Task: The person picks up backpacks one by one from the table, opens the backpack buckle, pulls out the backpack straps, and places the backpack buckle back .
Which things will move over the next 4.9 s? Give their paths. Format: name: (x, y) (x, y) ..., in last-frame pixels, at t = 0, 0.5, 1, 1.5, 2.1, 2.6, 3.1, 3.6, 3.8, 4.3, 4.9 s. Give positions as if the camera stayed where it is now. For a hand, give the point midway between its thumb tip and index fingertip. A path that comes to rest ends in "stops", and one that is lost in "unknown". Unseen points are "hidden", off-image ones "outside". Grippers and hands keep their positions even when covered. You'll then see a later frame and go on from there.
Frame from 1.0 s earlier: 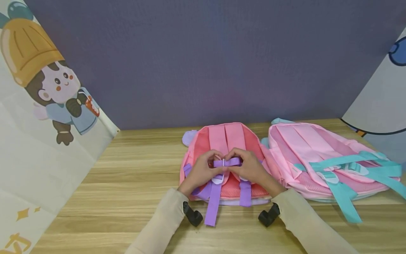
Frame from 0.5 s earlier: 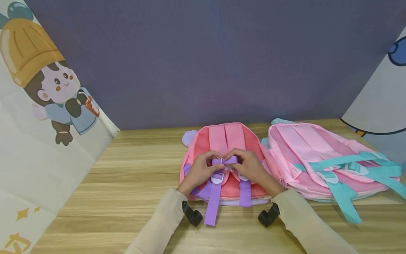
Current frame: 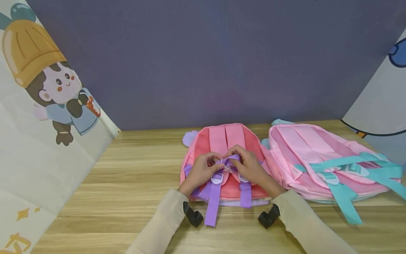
left hand: (226, 163) (226, 163) (225, 164) (225, 164) (225, 165) (226, 164) (226, 164) (227, 163) (228, 162) (229, 160) (233, 167)
right hand: (230, 160) (229, 161) (227, 161) (230, 159) (235, 152) (243, 145) (254, 142) (234, 157) (229, 161) (228, 161) (237, 159)

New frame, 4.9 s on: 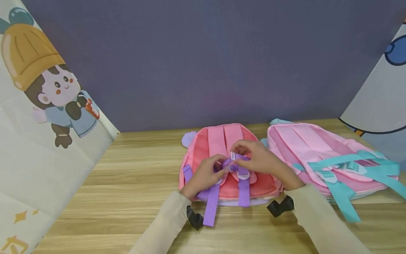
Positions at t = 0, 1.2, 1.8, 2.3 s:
coral pink backpack with purple straps: (226, 164) (221, 166) (216, 165) (215, 165)
left hand: (232, 167) (219, 170) (212, 170) (210, 170)
right hand: (235, 159) (240, 160) (241, 161) (246, 161)

